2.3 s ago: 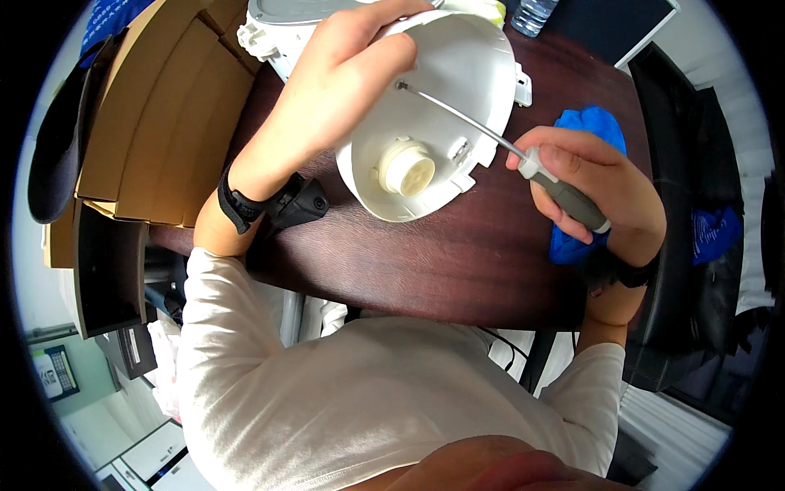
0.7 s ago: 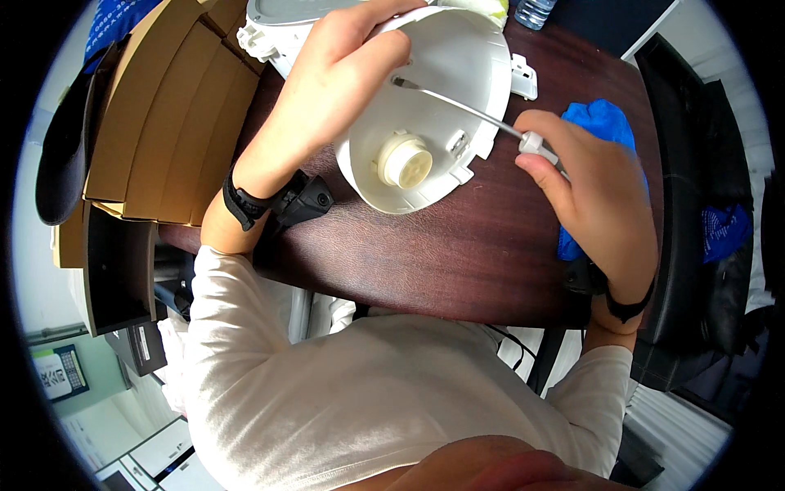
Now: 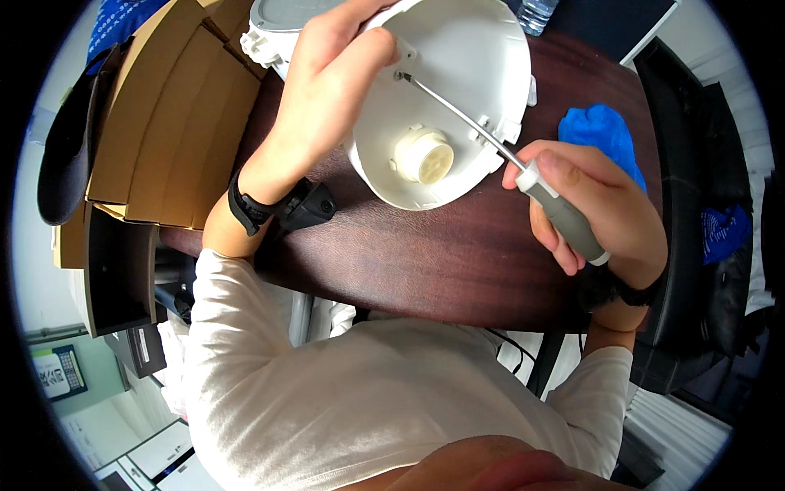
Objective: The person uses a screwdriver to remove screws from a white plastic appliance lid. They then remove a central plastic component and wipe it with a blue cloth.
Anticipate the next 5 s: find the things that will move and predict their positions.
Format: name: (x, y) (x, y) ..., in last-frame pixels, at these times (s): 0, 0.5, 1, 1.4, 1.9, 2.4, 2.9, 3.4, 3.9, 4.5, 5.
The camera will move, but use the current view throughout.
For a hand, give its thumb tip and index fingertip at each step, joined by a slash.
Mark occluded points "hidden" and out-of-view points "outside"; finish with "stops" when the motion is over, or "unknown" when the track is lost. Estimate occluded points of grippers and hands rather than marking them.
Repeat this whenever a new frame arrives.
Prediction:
white plastic appliance lid: (439, 102) (445, 93) (443, 80) (441, 94) (443, 84) (438, 94) (448, 82) (448, 79) (446, 76) (447, 100) (442, 147)
gray-handled screwdriver: (524, 171) (519, 175) (519, 152) (531, 154) (514, 168) (533, 140) (537, 171) (520, 167) (513, 171) (534, 158) (560, 170)
small metal screw: (400, 75) (398, 68) (400, 69) (408, 83) (395, 65) (408, 83) (397, 63) (395, 59) (392, 59) (392, 85) (414, 114)
left hand: (385, 42)/(422, 0) (381, 46)/outside (385, 60)/outside (401, 61)/(432, 2) (383, 59)/outside (404, 57)/(426, 3) (374, 42)/outside (380, 45)/outside (376, 54)/outside (380, 61)/outside (406, 79)/(453, 51)
right hand: (547, 147)/(513, 184) (542, 147)/(505, 186) (523, 158)/(513, 150) (531, 170)/(535, 146) (529, 154)/(503, 186) (531, 158)/(539, 123) (558, 149)/(542, 203) (543, 140)/(510, 191) (536, 143)/(504, 196) (535, 177)/(542, 151) (559, 187)/(571, 163)

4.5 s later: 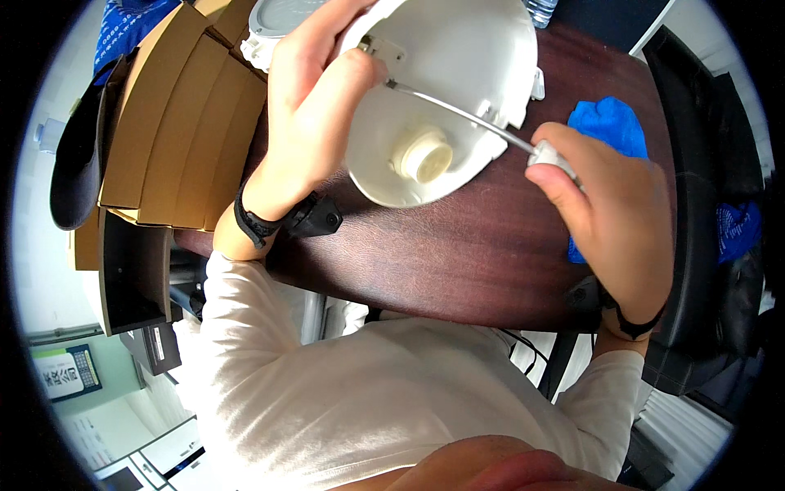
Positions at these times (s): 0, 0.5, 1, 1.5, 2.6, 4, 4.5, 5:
white plastic appliance lid: (442, 96) (442, 144) (450, 147) (453, 146) (452, 150) stops
gray-handled screwdriver: (537, 152) (564, 164) (568, 185) (549, 190) (560, 169) (541, 198) (566, 154) (578, 184)
small metal screw: (389, 83) (413, 112) (424, 111) (430, 111) (430, 114) stops
left hand: (370, 60)/outside (401, 76)/(450, 46) (411, 70)/(446, 59) (414, 65)/(450, 50) (417, 71)/(449, 48) (415, 72)/(444, 57) (418, 76)/(455, 51) (418, 76)/(457, 50)
right hand: (538, 172)/(545, 145) (564, 181)/(576, 156) (579, 196)/(580, 194) (555, 188)/(561, 209) (569, 179)/(578, 175) (544, 208)/(561, 217) (578, 182)/(588, 141) (586, 190)/(594, 201)

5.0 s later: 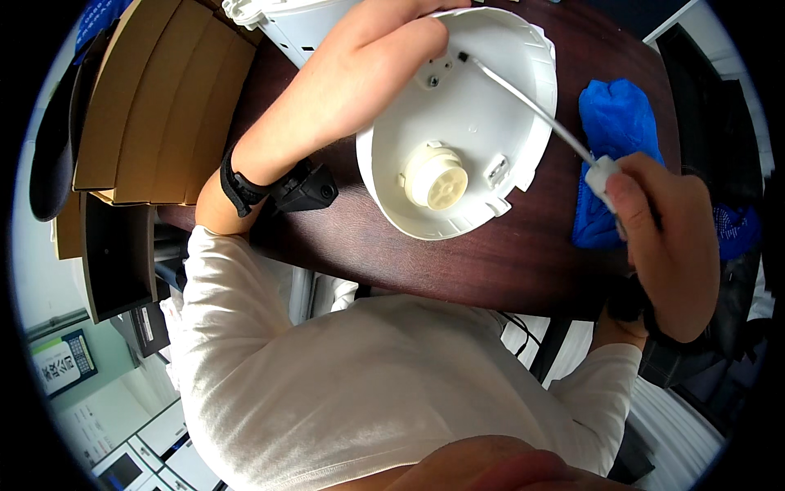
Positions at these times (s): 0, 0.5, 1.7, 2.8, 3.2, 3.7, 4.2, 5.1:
white plastic appliance lid: (457, 122) (461, 121) (455, 118) (456, 131) (457, 133) (458, 140) (457, 142) (467, 106)
gray-handled screwdriver: (596, 168) (570, 180) (574, 145) (574, 176) (565, 184) (606, 138) (576, 184) (588, 141)
small metal screw: (433, 81) (439, 81) (428, 76) (436, 87) (434, 90) (437, 98) (437, 96) (436, 73)
left hand: (421, 31)/(467, 8) (429, 30)/(471, 9) (416, 28)/(455, 9) (427, 36)/(473, 19) (428, 41)/(466, 21) (441, 52)/(487, 36) (442, 46)/(481, 40) (438, 29)/outside
right hand: (607, 177)/(611, 188) (579, 192)/(590, 197) (580, 176)/(603, 140) (582, 187)/(594, 187) (568, 214)/(589, 180) (606, 169)/(622, 137) (579, 202)/(595, 190) (595, 176)/(616, 135)

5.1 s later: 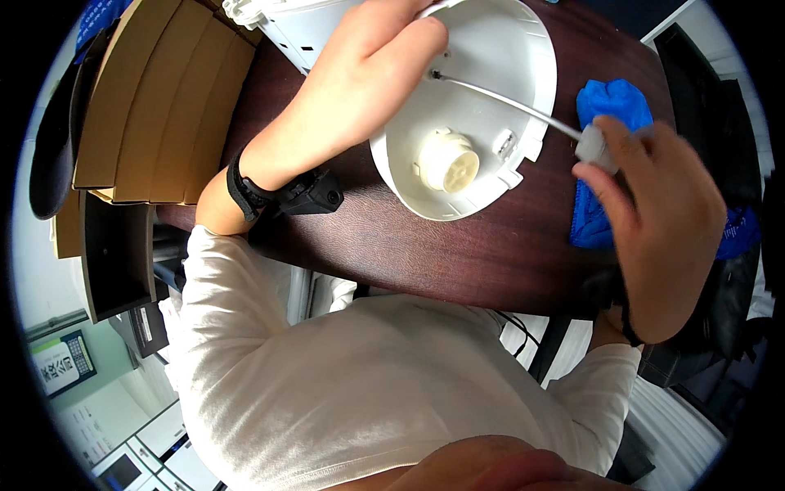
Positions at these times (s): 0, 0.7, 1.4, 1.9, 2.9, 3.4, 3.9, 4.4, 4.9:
white plastic appliance lid: (465, 106) (471, 116) (484, 151) (481, 154) (487, 169) (481, 189) (483, 191) (483, 184) (484, 176)
gray-handled screwdriver: (585, 140) (584, 98) (479, 125) (482, 128) (466, 142) (461, 160) (460, 162) (462, 155) (461, 155)
left hand: (436, 30)/outside (435, 37)/(463, 13) (460, 74)/(494, 58) (461, 74)/(495, 58) (459, 92)/(495, 75) (448, 118)/(484, 100) (444, 119)/(491, 100) (444, 115)/(487, 90) (441, 113)/(484, 84)
right hand: (593, 175)/(613, 134) (547, 136)/(552, 102) (468, 141)/(483, 111) (467, 146)/(484, 112) (458, 157)/(479, 128) (455, 177)/(474, 144) (467, 173)/(462, 148) (457, 170)/(463, 140) (464, 168)/(456, 135)

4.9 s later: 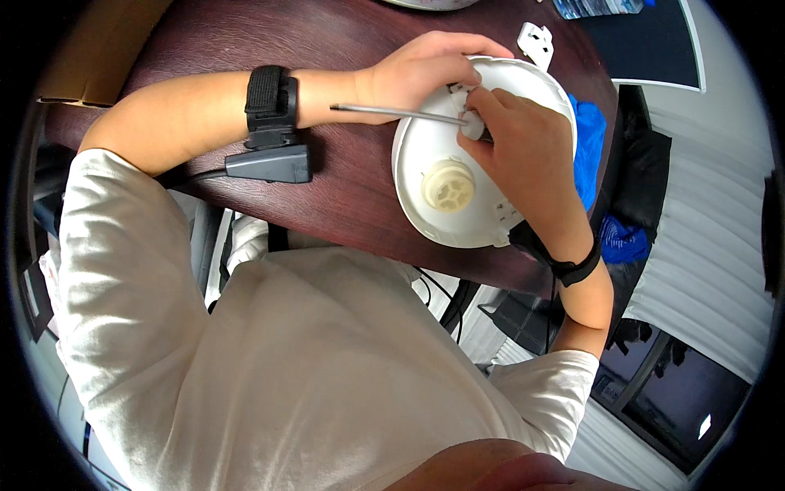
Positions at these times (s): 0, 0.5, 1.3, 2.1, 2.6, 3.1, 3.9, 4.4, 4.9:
white plastic appliance lid: (483, 151) (485, 150) (492, 150) (486, 130) (486, 130) (482, 130) (486, 122) (534, 104) (551, 111)
gray-handled screwdriver: (466, 123) (608, 68) (600, 92) (548, 244) (554, 246) (559, 239) (566, 222) (514, 226) (497, 224)
left hand: (472, 78)/(515, 71) (471, 82)/(508, 70) (473, 78)/(507, 66) (455, 65)/(484, 40) (456, 64)/(483, 38) (439, 68)/(476, 35) (452, 57)/(495, 28) (574, 50)/(599, 36) (571, 59)/(618, 44)
right hand: (462, 136)/(472, 103) (579, 69)/(579, 75) (590, 89)/(580, 96) (543, 254)/(546, 244) (553, 257)/(558, 244) (558, 252)/(570, 243) (572, 240)/(577, 230) (519, 242)/(507, 237) (497, 241)/(484, 237)

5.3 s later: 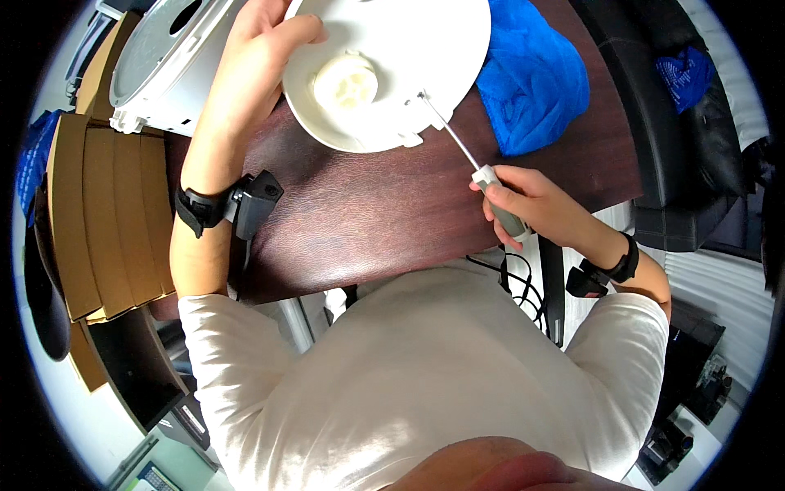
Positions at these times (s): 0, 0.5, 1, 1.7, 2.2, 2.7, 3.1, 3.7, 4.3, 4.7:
white plastic appliance lid: (385, 47) (390, 47) (400, 46) (393, 44) (388, 43) (390, 40) (388, 44) (384, 42) (389, 71) (390, 73)
gray-handled screwdriver: (481, 173) (476, 175) (515, 132) (494, 162) (490, 162) (512, 145) (491, 166) (506, 129) (504, 186) (501, 182)
left hand: (324, 28)/outside (319, 22)/outside (325, 17)/outside (311, 15)/outside (320, 11)/outside (319, 12)/outside (318, 11)/outside (321, 9)/outside (334, 5)/outside (331, 7)/outside
right hand: (490, 188)/(476, 196) (481, 189)/(470, 195) (522, 156)/(527, 130) (509, 168)/(500, 189) (505, 170)/(487, 179) (520, 160)/(520, 142) (508, 170)/(485, 185) (515, 153)/(519, 125) (517, 196)/(508, 194) (512, 193)/(504, 194)

